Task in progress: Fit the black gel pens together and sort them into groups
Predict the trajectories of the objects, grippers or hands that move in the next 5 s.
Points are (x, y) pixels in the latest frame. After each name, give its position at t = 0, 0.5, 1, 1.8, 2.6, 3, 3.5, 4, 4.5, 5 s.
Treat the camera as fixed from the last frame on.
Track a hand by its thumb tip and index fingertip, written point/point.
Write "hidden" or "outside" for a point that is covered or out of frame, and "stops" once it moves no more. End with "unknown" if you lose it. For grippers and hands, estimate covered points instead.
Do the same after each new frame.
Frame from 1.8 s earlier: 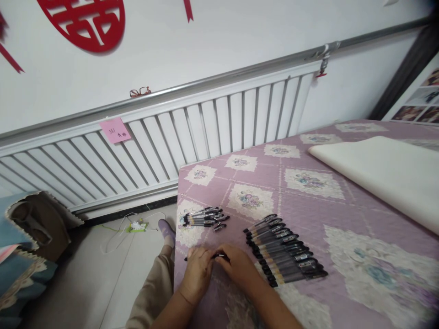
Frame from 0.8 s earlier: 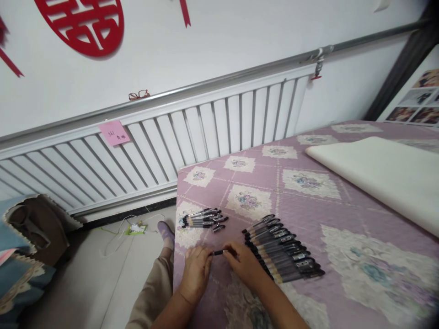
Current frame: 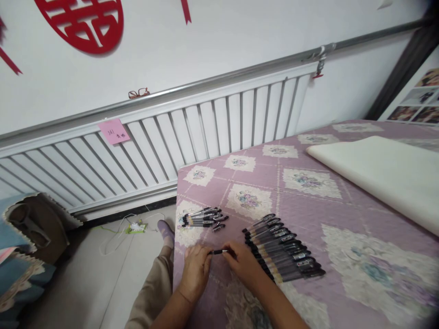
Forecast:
black gel pen: (208, 253) (207, 253) (207, 253) (203, 251) (208, 234) (206, 240) (212, 257) (215, 259) (216, 263) (220, 259)
clear and black pen cap: (219, 228) (219, 228) (219, 228) (219, 228) (219, 229) (216, 236) (226, 254) (250, 254) (240, 268) (244, 262)
left hand: (208, 254)/(214, 252) (208, 254)/(214, 251) (208, 255)/(214, 251) (206, 253)/(210, 249) (214, 234)/(215, 228) (210, 240)/(214, 235) (217, 264)/(216, 245) (220, 261)/(224, 253) (222, 265)/(227, 256) (217, 266)/(220, 252)
right hand: (225, 251)/(222, 254) (224, 247)/(222, 253) (223, 250)/(222, 256) (225, 244)/(221, 242) (226, 253)/(222, 256) (228, 258)/(223, 254) (231, 253)/(226, 247) (245, 252)/(242, 251) (236, 266)/(230, 261) (239, 263)/(232, 258)

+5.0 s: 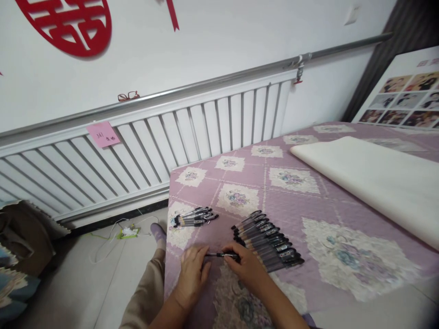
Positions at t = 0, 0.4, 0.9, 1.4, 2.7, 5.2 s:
black gel pen: (209, 255) (210, 262) (210, 263) (211, 261) (247, 224) (244, 219)
clear and black pen cap: (230, 255) (223, 261) (221, 261) (223, 260) (259, 216) (255, 213)
left hand: (206, 262)/(210, 248) (210, 264)/(214, 261) (208, 264)/(213, 264) (209, 263)/(215, 261) (251, 238)/(255, 229) (252, 266)/(243, 238)
right hand: (227, 257)/(221, 253) (220, 263)/(213, 261) (217, 263)/(210, 261) (218, 262)/(211, 257) (300, 228)/(293, 230) (311, 233)/(308, 235)

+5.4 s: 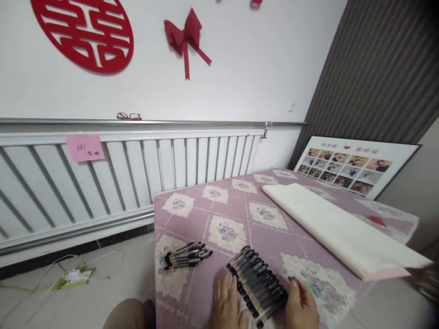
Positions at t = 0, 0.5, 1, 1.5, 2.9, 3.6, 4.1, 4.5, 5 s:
black gel pen: hidden hidden hidden hidden hidden hidden hidden (183, 271) (182, 279)
small silver pen tip: hidden hidden hidden hidden (206, 260) (209, 268) (211, 268) (210, 268) (207, 272)
left hand: (238, 315)/(232, 279) (189, 266)/(194, 256) (189, 264)/(193, 258) (188, 264)/(192, 258) (189, 269)/(192, 266) (190, 270)/(191, 267) (190, 270)/(191, 267) (191, 273)/(193, 274) (192, 278)/(195, 276)
right hand: (293, 280)/(289, 278) (211, 302)/(207, 300) (208, 263)/(204, 262) (205, 260)/(205, 261) (210, 263)/(207, 263) (213, 276)/(208, 269) (214, 275)/(208, 269) (213, 273)/(208, 268) (212, 271)/(209, 271)

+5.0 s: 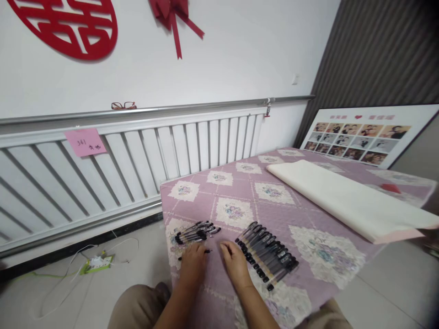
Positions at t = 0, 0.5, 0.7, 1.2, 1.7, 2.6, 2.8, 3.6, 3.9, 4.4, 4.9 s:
black gel pen: (194, 255) (196, 253) (197, 252) (199, 254) (199, 255) (199, 255) (199, 254) (199, 254) (199, 254) (209, 251) (208, 253)
small silver pen tip: (218, 246) (216, 250) (214, 250) (215, 255) (216, 255) (215, 254) (215, 254) (215, 255) (214, 255) (225, 246) hidden
right hand: (222, 244)/(219, 246) (218, 250)/(214, 249) (216, 252)/(213, 250) (215, 256)/(213, 251) (214, 255)/(211, 255) (213, 255)/(212, 254) (214, 254)/(213, 256) (213, 255)/(212, 255) (213, 256)/(212, 255) (223, 246)/(222, 247) (223, 246)/(222, 250)

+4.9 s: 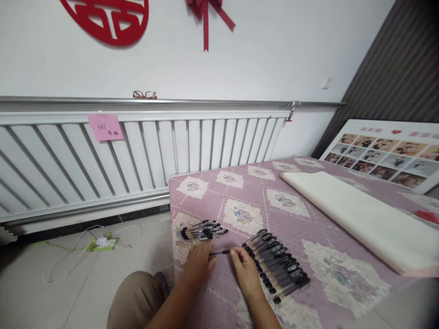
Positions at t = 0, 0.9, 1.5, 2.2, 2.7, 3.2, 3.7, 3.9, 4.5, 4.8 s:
black gel pen: (214, 253) (212, 255) (211, 254) (213, 255) (200, 244) (194, 239) (194, 239) (196, 239) (205, 246) (209, 252)
small silver pen tip: hidden hidden hidden hidden hidden hidden hidden hidden (217, 238) (224, 246)
clear and black pen cap: hidden hidden hidden hidden hidden (206, 235) (206, 238) (208, 244) (216, 256) (221, 253)
left hand: (212, 256)/(214, 247) (209, 256)/(213, 255) (209, 256)/(213, 256) (212, 256)/(216, 253) (203, 244)/(207, 240) (196, 237)/(200, 234) (196, 237)/(200, 235) (197, 238)/(201, 236) (206, 248)/(210, 246) (210, 253)/(214, 252)
right hand: (231, 250)/(229, 253) (228, 251)/(226, 251) (229, 250)/(227, 248) (229, 251)/(227, 254) (222, 241)/(219, 240) (214, 238)/(210, 234) (210, 242)/(208, 241) (211, 246)/(208, 244) (217, 258)/(215, 255) (221, 255)/(221, 250)

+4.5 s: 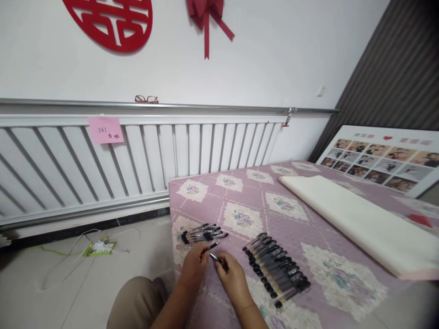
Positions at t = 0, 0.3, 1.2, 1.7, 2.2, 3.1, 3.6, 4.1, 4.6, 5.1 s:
black gel pen: (206, 250) (210, 256) (211, 255) (212, 256) (211, 258) (216, 251) (245, 244) (255, 244) stops
small silver pen tip: (218, 241) (225, 250) (227, 252) hidden hidden hidden hidden hidden hidden hidden
clear and black pen cap: (217, 260) (222, 257) (234, 252) (229, 253) (224, 255) (228, 247) (256, 240) (265, 238) stops
left hand: (207, 252)/(211, 250) (211, 257)/(214, 256) (212, 256)/(216, 256) (211, 257)/(216, 257) (210, 257)/(215, 259) (211, 256)/(215, 255) (235, 250)/(237, 250) (257, 250)/(254, 250) (221, 243)/(224, 243) (203, 244)/(205, 245)
right hand: (218, 262)/(216, 259) (222, 258)/(222, 254) (241, 251)/(240, 247) (232, 253)/(231, 245) (225, 255)/(224, 250) (236, 261)/(238, 249) (238, 284)/(233, 282) (253, 279)/(246, 276) (247, 277)/(240, 277) (236, 278)/(233, 278)

